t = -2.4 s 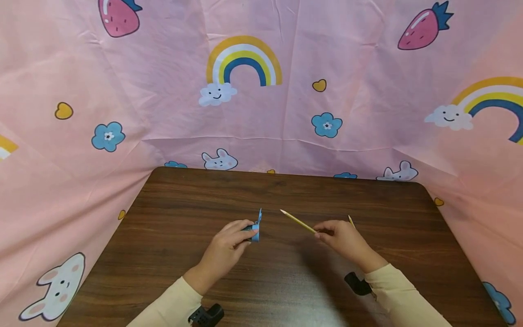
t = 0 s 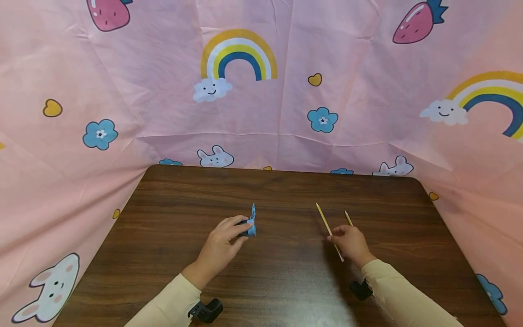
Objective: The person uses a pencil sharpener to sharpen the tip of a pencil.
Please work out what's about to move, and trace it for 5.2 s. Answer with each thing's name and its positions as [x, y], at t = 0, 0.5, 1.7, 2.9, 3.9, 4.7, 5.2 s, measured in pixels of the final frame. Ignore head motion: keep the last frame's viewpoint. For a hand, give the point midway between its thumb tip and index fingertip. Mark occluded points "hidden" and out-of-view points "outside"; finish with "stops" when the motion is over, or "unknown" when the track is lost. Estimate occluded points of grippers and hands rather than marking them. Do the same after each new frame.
right hand: [322, 238] [323, 241] [323, 244] [331, 233] [342, 230] [347, 234] [347, 236]

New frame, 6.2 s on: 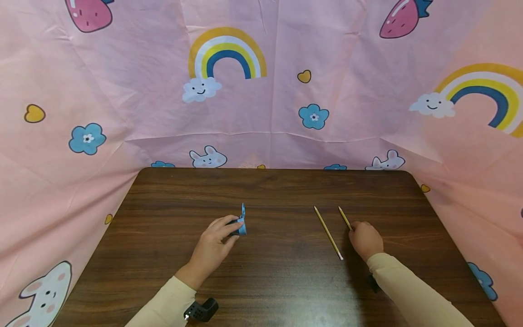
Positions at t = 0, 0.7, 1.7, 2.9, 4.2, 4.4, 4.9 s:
blue pencil sharpener with flip lid: [240, 226] [238, 226] [238, 224] [242, 224] [249, 227] stops
yellow striped pencil: [354, 232] [355, 222] [342, 214] [308, 221] [282, 225] [282, 225] [277, 228]
left hand: [233, 230] [231, 230] [231, 228] [235, 228] [241, 231] stops
right hand: [343, 229] [343, 222] [331, 213] [302, 222] [279, 225] [277, 225] [272, 228]

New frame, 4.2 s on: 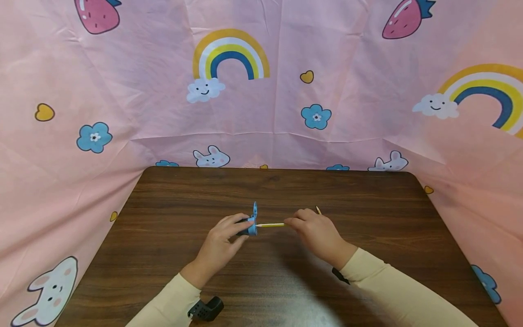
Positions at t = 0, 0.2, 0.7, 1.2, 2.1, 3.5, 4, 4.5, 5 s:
yellow striped pencil: [284, 224] [283, 224] [279, 227] [279, 228] [276, 224] [277, 233] [276, 230] [273, 225] [274, 226]
right hand: [281, 225] [279, 225] [274, 228] [275, 227] [279, 224] [289, 237] [287, 233] [285, 222] [290, 220]

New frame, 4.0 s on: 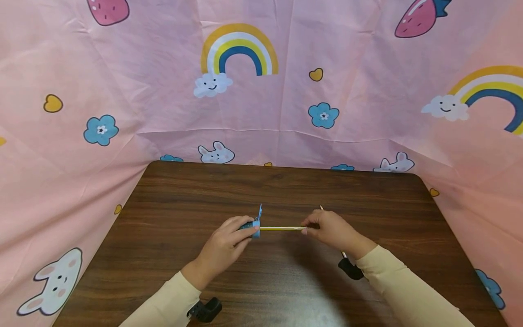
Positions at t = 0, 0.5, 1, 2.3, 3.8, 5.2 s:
right hand: [292, 231] [290, 220] [296, 219] [283, 220] [283, 223] [286, 234]

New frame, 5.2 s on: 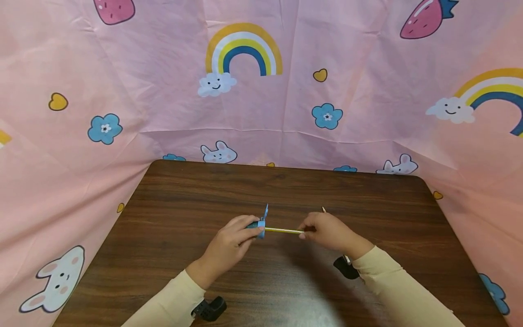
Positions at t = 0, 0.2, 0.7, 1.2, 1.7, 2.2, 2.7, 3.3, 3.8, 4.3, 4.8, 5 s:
right hand: [289, 235] [284, 227] [289, 221] [289, 235] [289, 237] [286, 218] [292, 221] [291, 229] [290, 239] [287, 218] [291, 221] [291, 222]

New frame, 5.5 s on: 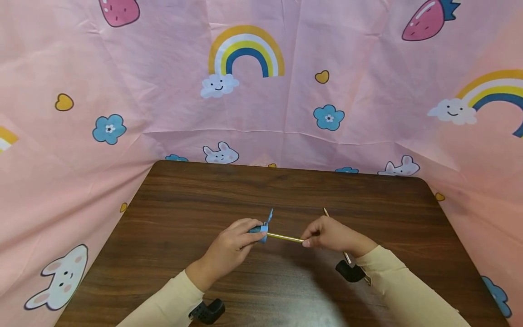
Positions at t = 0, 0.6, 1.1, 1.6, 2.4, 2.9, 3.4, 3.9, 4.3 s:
blue pencil sharpener with flip lid: [261, 233] [257, 224] [257, 222] [259, 229] [258, 225] [257, 220] [259, 226] stops
yellow striped pencil: [288, 238] [283, 224] [283, 222] [284, 233] [283, 226] [283, 220] [284, 227] [286, 233] [284, 227]
left hand: [253, 237] [251, 229] [250, 226] [252, 233] [251, 229] [251, 225] [253, 230] [253, 235] [251, 230]
right hand: [293, 244] [289, 216] [291, 221] [290, 239] [286, 219] [290, 219] [293, 228] [292, 238] [289, 218]

